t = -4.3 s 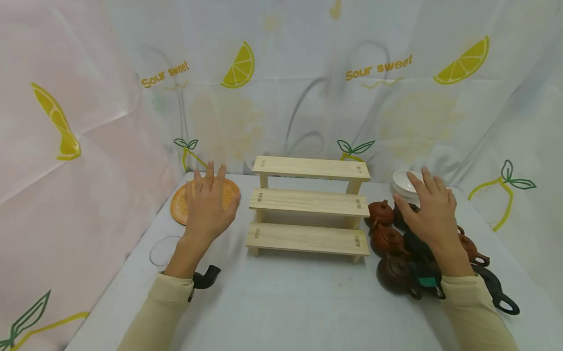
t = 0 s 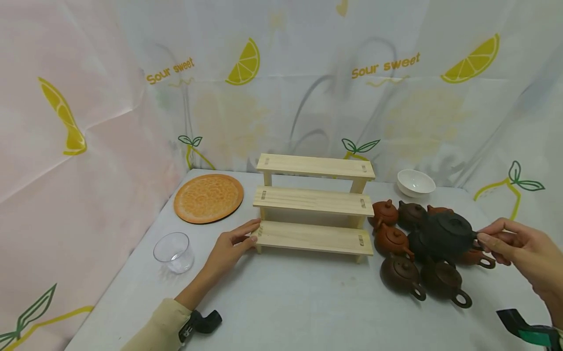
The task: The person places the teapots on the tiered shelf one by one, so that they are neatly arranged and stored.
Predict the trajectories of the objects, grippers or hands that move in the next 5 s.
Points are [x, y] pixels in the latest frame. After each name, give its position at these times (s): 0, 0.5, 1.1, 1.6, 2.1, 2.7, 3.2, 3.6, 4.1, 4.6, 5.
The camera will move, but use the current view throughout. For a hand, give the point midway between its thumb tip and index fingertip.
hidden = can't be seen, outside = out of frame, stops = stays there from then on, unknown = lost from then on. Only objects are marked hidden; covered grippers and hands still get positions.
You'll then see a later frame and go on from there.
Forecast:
wide black clay teapot: [447, 235] [424, 215] [394, 200] [367, 183] [341, 166] [319, 157] [302, 152] [293, 153] [285, 155] stops
right hand: [474, 237] [449, 220] [418, 203] [389, 183] [360, 165] [338, 155] [318, 149] [308, 150] [300, 152] [297, 153] [294, 153]

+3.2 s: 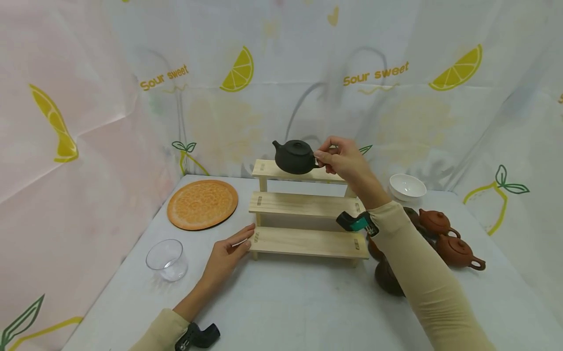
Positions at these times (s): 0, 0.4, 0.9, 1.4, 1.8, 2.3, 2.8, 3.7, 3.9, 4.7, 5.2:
wide black clay teapot: [296, 157] [287, 158] [280, 160] [278, 161] stops
right hand: [311, 154] [301, 155] [294, 157] [291, 158] [288, 158] [286, 158] [287, 159] [342, 166] [354, 173] [384, 205] [394, 226]

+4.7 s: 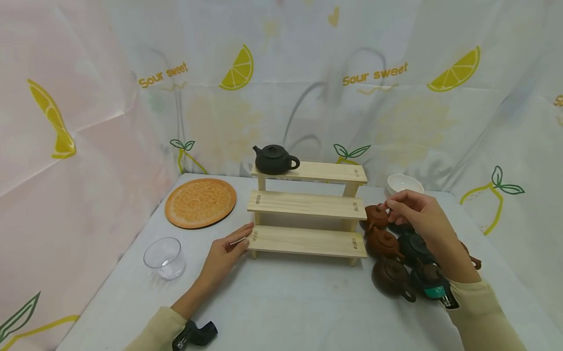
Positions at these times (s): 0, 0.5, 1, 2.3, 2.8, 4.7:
right hand: [382, 204] [392, 225] [395, 244] [402, 272] [407, 263] [455, 291]

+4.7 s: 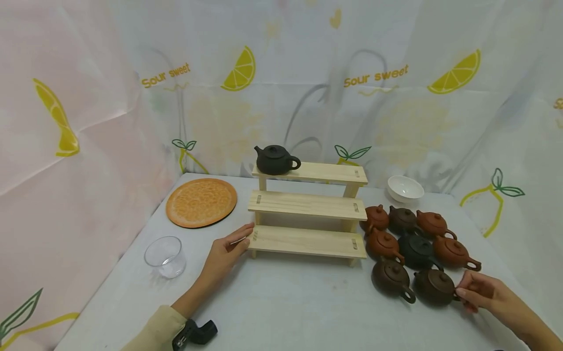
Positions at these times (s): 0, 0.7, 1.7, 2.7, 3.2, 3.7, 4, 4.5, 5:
tall dark brown clay teapot: [435, 286] [442, 277] [431, 231] [401, 187] [383, 176] [366, 165] [354, 160] [338, 159] [326, 160]
right hand: [455, 293] [461, 285] [454, 242] [421, 195] [403, 179] [383, 167] [370, 162] [353, 160] [339, 161]

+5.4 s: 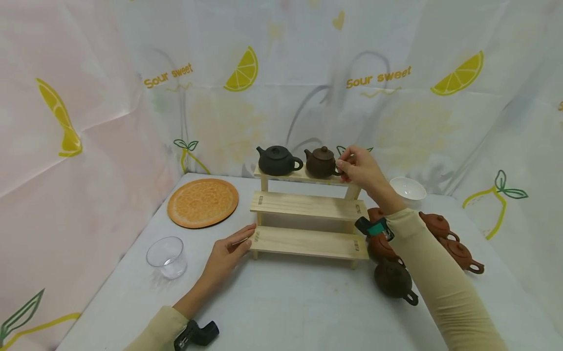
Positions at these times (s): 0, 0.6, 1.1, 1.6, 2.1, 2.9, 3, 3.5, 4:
right hand: [334, 162] [331, 161] [341, 163] [363, 176] [382, 193] [396, 221] [398, 224] [407, 239] [410, 259]

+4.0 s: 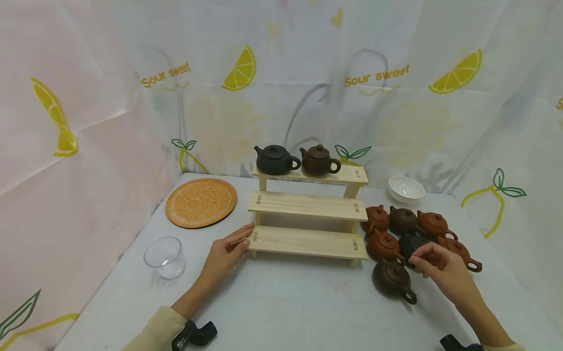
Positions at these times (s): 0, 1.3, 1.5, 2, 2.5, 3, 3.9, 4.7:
round dark brown clay teapot: [391, 277] [394, 282] [395, 283] [395, 283] [396, 281] [397, 264] [399, 229] [394, 205]
right hand: [408, 258] [415, 291] [415, 291] [415, 290] [416, 285] [418, 268] [421, 239] [416, 209]

